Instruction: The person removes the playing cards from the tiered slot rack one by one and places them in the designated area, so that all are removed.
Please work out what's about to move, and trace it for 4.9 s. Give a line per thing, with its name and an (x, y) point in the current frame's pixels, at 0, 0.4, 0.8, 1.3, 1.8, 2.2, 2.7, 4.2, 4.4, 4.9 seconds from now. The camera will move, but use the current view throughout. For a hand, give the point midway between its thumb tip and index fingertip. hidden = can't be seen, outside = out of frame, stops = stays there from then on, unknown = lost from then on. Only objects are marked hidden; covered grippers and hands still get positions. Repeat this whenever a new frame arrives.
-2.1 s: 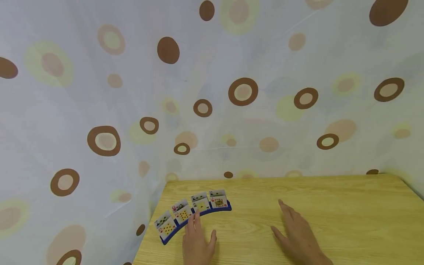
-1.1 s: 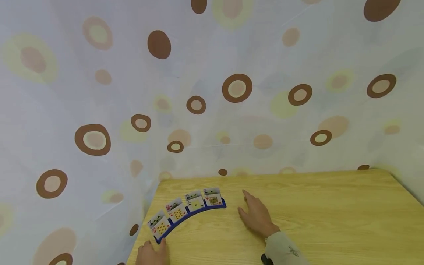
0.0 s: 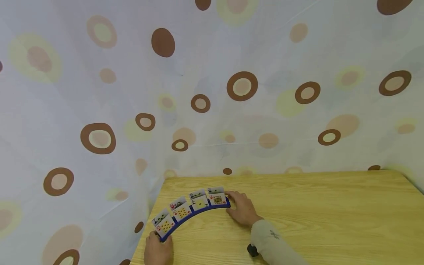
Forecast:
blue curved card rack: (192, 213) (192, 213) (193, 213) (203, 214) (216, 213) (229, 214) (241, 215) (257, 215) stops
jack of hearts card: (218, 199) (218, 199) (220, 199) (230, 202) (244, 204) (258, 209) (271, 213) (290, 215) stops
ace of clubs card: (200, 202) (200, 203) (202, 203) (211, 205) (225, 204) (238, 207) (249, 208) (267, 209) stops
ten of diamonds card: (182, 211) (182, 212) (183, 211) (193, 212) (205, 210) (217, 211) (229, 211) (245, 210) stops
eight of diamonds card: (166, 225) (166, 226) (166, 225) (175, 224) (188, 220) (198, 219) (209, 219) (225, 216) stops
left hand: (170, 232) (170, 234) (171, 233) (179, 231) (191, 227) (201, 224) (211, 225) (225, 222) stops
right hand: (230, 198) (229, 198) (231, 199) (240, 203) (254, 205) (267, 211) (281, 214) (300, 217) stops

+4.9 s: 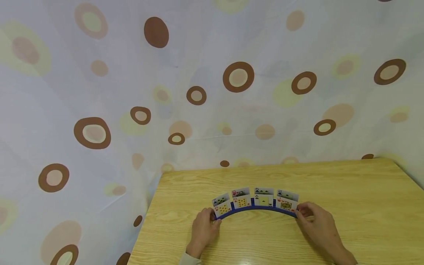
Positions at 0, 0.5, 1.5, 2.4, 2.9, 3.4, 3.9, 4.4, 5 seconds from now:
jack of hearts card: (286, 205) (287, 204) (265, 233) (266, 238) stops
right hand: (297, 208) (298, 207) (276, 232) (279, 237) (281, 222) (280, 202) (277, 197) stops

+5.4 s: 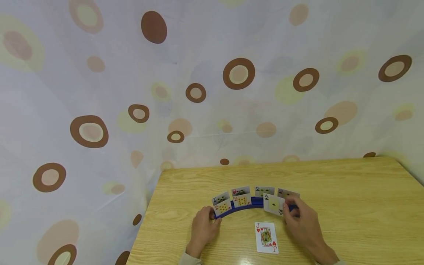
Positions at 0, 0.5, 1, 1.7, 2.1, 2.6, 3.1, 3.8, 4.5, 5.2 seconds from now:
ace of clubs card: (274, 205) (280, 213) (285, 229) (287, 238) (287, 237) (287, 237) (287, 237) (287, 241) stops
right hand: (286, 202) (290, 208) (295, 219) (297, 229) (297, 229) (296, 229) (297, 229) (291, 217) (270, 202) (257, 196)

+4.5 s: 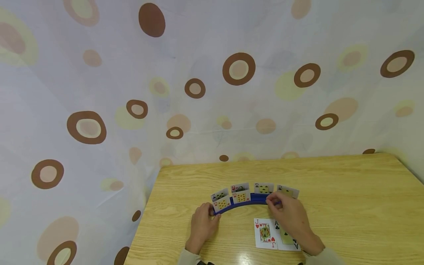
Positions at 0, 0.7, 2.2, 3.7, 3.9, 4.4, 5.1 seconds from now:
ten of diamonds card: (241, 197) (241, 197) (242, 199) (282, 211) (288, 216) (301, 223) (309, 233)
right hand: (269, 199) (257, 192) (253, 191) (292, 199) (297, 200) (307, 205) (315, 212)

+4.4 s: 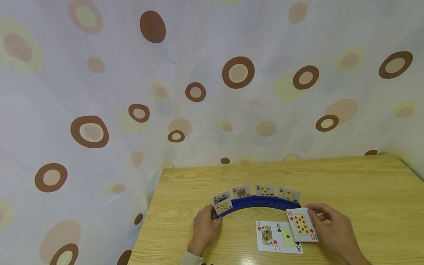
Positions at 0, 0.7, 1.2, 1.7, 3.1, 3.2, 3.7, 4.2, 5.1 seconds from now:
ten of diamonds card: (301, 225) (310, 235) (310, 237) (310, 237) (303, 234) stops
right hand: (309, 206) (317, 214) (316, 218) (316, 218) (277, 211) (273, 210) (259, 210) (250, 204) (238, 199)

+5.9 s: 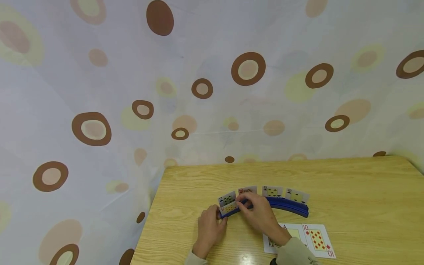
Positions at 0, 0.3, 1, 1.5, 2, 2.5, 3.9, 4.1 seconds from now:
eight of diamonds card: (229, 208) (230, 207) (245, 207) (262, 214) (276, 220) (294, 222) (329, 234) (334, 236)
right hand: (240, 200) (241, 200) (255, 198) (269, 201) (284, 205) (303, 205) (336, 212) (340, 215)

